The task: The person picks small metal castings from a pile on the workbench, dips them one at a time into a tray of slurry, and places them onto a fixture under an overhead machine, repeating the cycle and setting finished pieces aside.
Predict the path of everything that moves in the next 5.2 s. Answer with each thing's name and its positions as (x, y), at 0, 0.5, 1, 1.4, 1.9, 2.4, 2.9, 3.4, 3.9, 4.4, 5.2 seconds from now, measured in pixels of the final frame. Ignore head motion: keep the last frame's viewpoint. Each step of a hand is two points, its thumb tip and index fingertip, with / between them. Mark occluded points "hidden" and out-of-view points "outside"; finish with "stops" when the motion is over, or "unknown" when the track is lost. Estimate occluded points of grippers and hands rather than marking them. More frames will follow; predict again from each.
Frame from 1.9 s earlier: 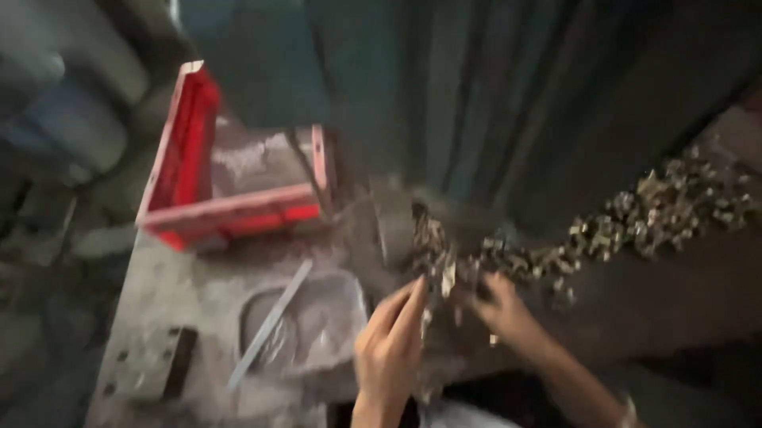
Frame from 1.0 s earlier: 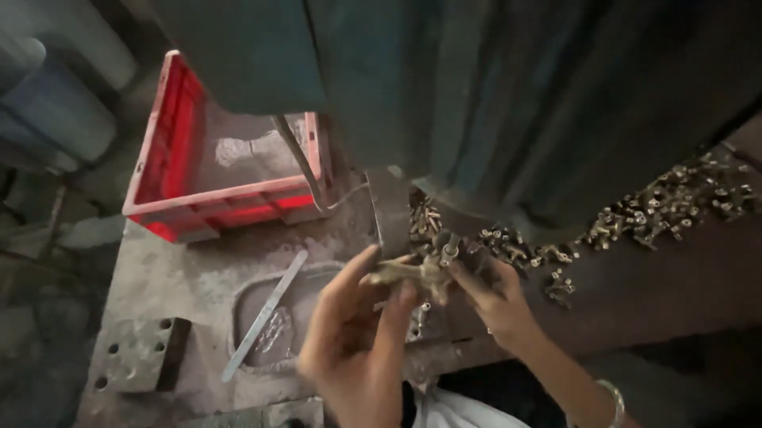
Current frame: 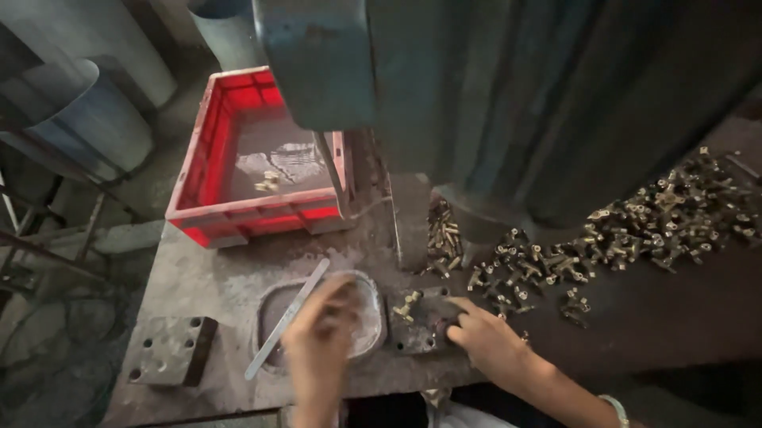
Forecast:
dark spring-loaded clamping pliers: (445, 323) (494, 277) (487, 283) (485, 286) (486, 268) (485, 266) (485, 258) (480, 268) (481, 272) (481, 264) (489, 263)
small brass T casting: (455, 289) (476, 258) (467, 262) (467, 263) (466, 264) (466, 264) (467, 255) (459, 256) (459, 263) (458, 259) (467, 257)
small brass T casting: hidden hidden hidden hidden (492, 341) (439, 323) (427, 319) stops
short brass pin: hidden hidden hidden hidden hidden hidden hidden hidden (369, 321) (423, 333) hidden
left hand: (343, 305)/(342, 279) (472, 274)/(462, 250) (383, 279)/(382, 278) (498, 285)/(513, 254) (486, 356)/(488, 331) (428, 343)/(422, 311) (484, 309)/(484, 297) (348, 325)/(353, 313) (360, 332)/(359, 322) (424, 349)/(417, 338) (415, 314)/(405, 292)
right hand: (470, 340)/(458, 334) (479, 292)/(471, 278) (464, 280)/(453, 273) (458, 276)/(453, 272) (473, 279)/(465, 271) (469, 279)/(455, 276) (464, 274)/(452, 271) (465, 271)/(457, 267) (466, 277)/(457, 271) (464, 274)/(453, 264) (465, 272)/(451, 265)

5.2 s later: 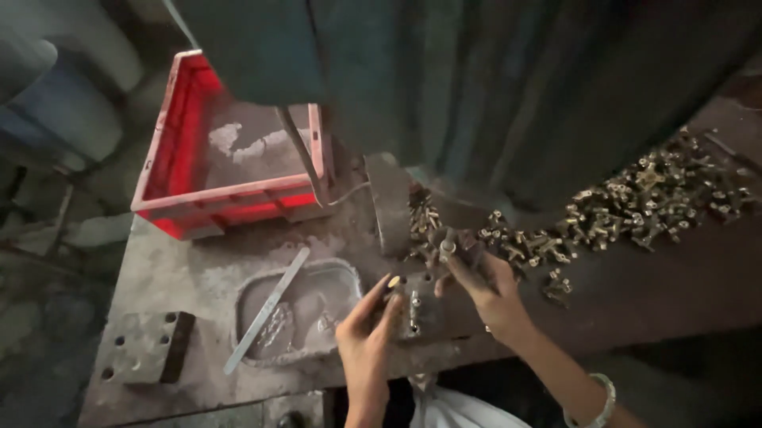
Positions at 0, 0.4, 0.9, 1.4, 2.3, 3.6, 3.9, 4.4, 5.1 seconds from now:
dark spring-loaded clamping pliers: (472, 253) (463, 259) (458, 290) (423, 316) (456, 281) (468, 250) (466, 248) (467, 256) (467, 256)
small brass T casting: (448, 247) (441, 250) (436, 284) hidden hidden hidden hidden hidden hidden
small brass T casting: (414, 309) (414, 309) (414, 309) (422, 290) (434, 257) (445, 250) stops
left hand: (398, 306)/(388, 284) (398, 297)/(374, 262) (381, 306)/(383, 279) (305, 292)/(285, 264) (473, 331)/(469, 293) (414, 329)/(413, 293) (467, 305)/(471, 307) (338, 318)/(339, 309) (393, 352)/(387, 343)
right hand: (447, 262)/(434, 256) (448, 267)/(436, 259) (442, 298)/(435, 303) (446, 331)/(434, 324) (439, 278)/(437, 269) (453, 267)/(435, 261) stops

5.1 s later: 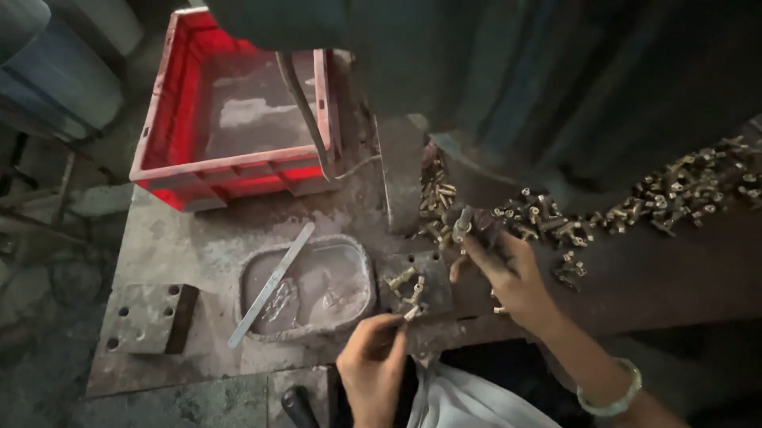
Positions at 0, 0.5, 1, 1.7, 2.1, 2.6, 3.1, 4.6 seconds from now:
dark spring-loaded clamping pliers: (486, 234) (482, 232) (482, 242) (479, 278) (477, 365) (444, 282) (488, 234) (498, 231)
small brass T casting: (462, 226) (458, 225) (458, 232) (455, 273) hidden hidden hidden hidden
small brass T casting: (417, 292) (417, 292) (417, 292) (417, 292) (417, 292) (439, 261) (462, 230) (471, 231)
left hand: (404, 330)/(399, 321) (409, 319)/(395, 308) (403, 295)/(395, 269) (433, 293)/(442, 265) (437, 377)/(440, 360) (424, 302)/(417, 286) (432, 260)/(425, 243) (425, 300)/(425, 270)
right hand: (466, 245)/(456, 238) (463, 241)/(450, 238) (463, 246)/(448, 242) (461, 279)/(452, 268) (488, 371)/(465, 350) (450, 285)/(441, 265) (480, 243)/(470, 243) (473, 243)/(459, 239)

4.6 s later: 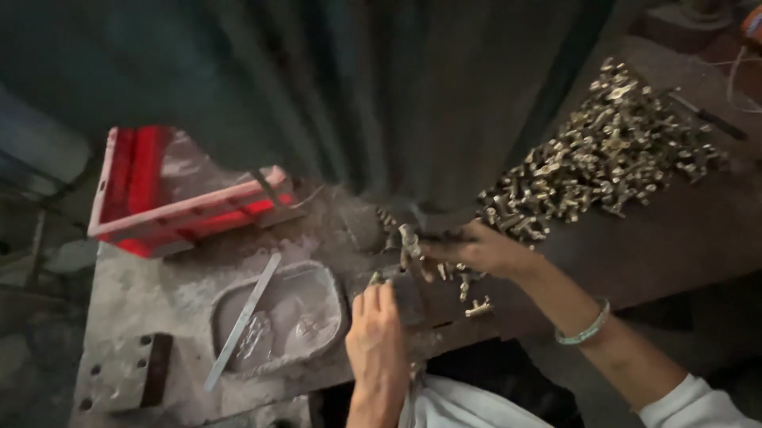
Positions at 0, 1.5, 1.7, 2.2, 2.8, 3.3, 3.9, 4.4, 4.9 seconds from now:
dark spring-loaded clamping pliers: (443, 237) (427, 246) (430, 243) (433, 242) (432, 253) (432, 248) (439, 264) (455, 373) (430, 279)
large brass casting: (376, 279) (376, 279) (376, 279) (372, 278) (369, 291) (378, 320) (376, 305) (374, 291) (374, 291)
small brass T casting: (410, 241) (396, 238) (398, 236) (403, 237) (403, 247) (404, 241) (399, 256) hidden hidden
small brass T casting: hidden (359, 306) (359, 306) (359, 306) (359, 306) (359, 306) (359, 306) (359, 306) (378, 287)
left hand: (390, 312)/(387, 283) (380, 335)/(371, 329) (395, 329)/(385, 322) (388, 311)/(390, 285) (372, 301)/(359, 281) (376, 329)/(359, 309) (396, 284)/(394, 256) (390, 393)/(390, 379) (405, 300)/(391, 277)
right hand: (421, 252)/(410, 250) (409, 254)/(400, 251) (411, 253)/(401, 248) (414, 253)/(405, 247) (413, 264)/(402, 262) (417, 257)/(407, 258) (427, 277)/(418, 267) (466, 410)/(456, 387) (419, 302)/(407, 278)

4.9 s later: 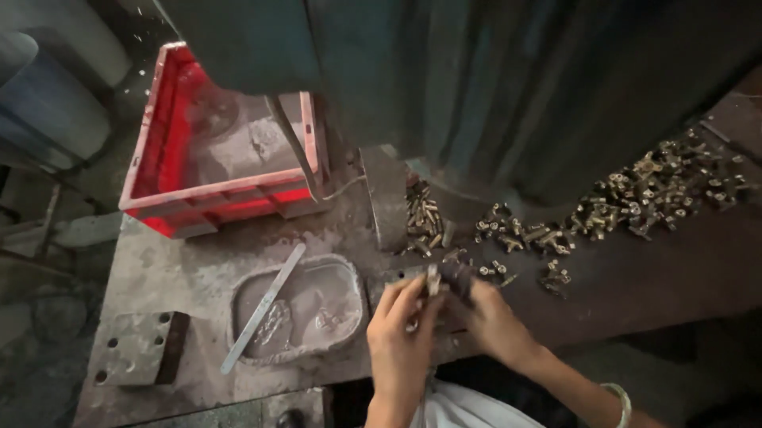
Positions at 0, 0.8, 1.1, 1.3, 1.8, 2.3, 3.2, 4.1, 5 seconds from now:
dark spring-loaded clamping pliers: (457, 283) (465, 258) (440, 251) (422, 245) (417, 252) (416, 239) (425, 232) (429, 221) (425, 230)
large brass casting: (400, 289) (400, 289) (400, 289) (400, 289) (400, 289) (400, 289) (400, 289) (400, 289) (391, 306)
small brass T casting: (432, 281) (481, 227) (486, 231) (491, 235) (473, 246) (475, 248) (435, 247) (430, 244) (440, 246)
small brass T casting: hidden hidden (442, 293) (461, 348) (455, 314) (410, 311) stops
short brass pin: hidden hidden hidden hidden (477, 306) hidden hidden (400, 319) hidden
left hand: (437, 300)/(425, 276) (520, 264)/(514, 245) (460, 307)/(461, 294) (451, 343)/(459, 335) (452, 354)/(461, 318) (473, 310)/(480, 293) (339, 320)/(342, 307) (400, 331)/(394, 318) (401, 313)/(383, 286)
right hand: (445, 305)/(434, 280) (452, 255)/(447, 254) (430, 262)/(428, 249) (416, 253)/(416, 242) (415, 268)/(457, 276) (407, 259)/(435, 275) (411, 239)/(410, 243) (417, 225)/(424, 246) (421, 227)/(426, 251)

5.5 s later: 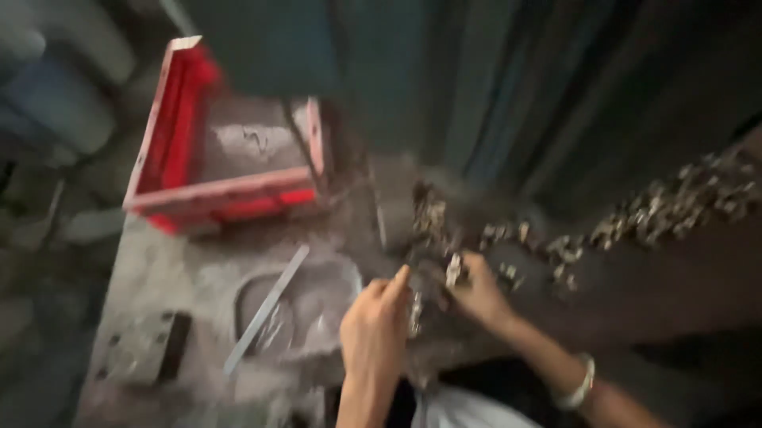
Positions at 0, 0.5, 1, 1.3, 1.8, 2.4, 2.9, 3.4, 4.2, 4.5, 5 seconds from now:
dark spring-loaded clamping pliers: (433, 266) (427, 298) (434, 279) (442, 232) (428, 229) (438, 242) (425, 241) (427, 232) (434, 228) stops
small brass T casting: (455, 270) (319, 234) hidden hidden hidden hidden hidden hidden hidden hidden hidden
small brass T casting: (414, 313) (424, 307) (434, 300) (459, 241) (445, 240) (453, 253) (450, 244) (449, 236) (456, 242) (460, 237) (455, 235)
small brass T casting: hidden hidden hidden hidden hidden (502, 281) (469, 317) (453, 309) (427, 297) stops
short brass pin: hidden hidden hidden hidden hidden hidden hidden hidden hidden (368, 301) (416, 311)
left hand: (403, 285)/(408, 262) (312, 293)/(306, 271) (440, 299)/(425, 271) (425, 293)/(395, 260) (489, 348)/(482, 311) (504, 311)/(505, 280) (465, 338)/(462, 308) (430, 312)/(434, 289) (356, 319)/(355, 307) (357, 316)/(357, 306) (416, 328)/(409, 315)
right hand: (426, 283)/(427, 280) (458, 334)/(445, 324) (431, 307)/(430, 276) (432, 236)/(445, 246) (413, 242)/(416, 241) (424, 242)/(422, 238) (415, 259)/(450, 276) (411, 251)/(438, 268) (423, 229)/(431, 246) (423, 228)/(437, 259) (422, 225)/(433, 256)

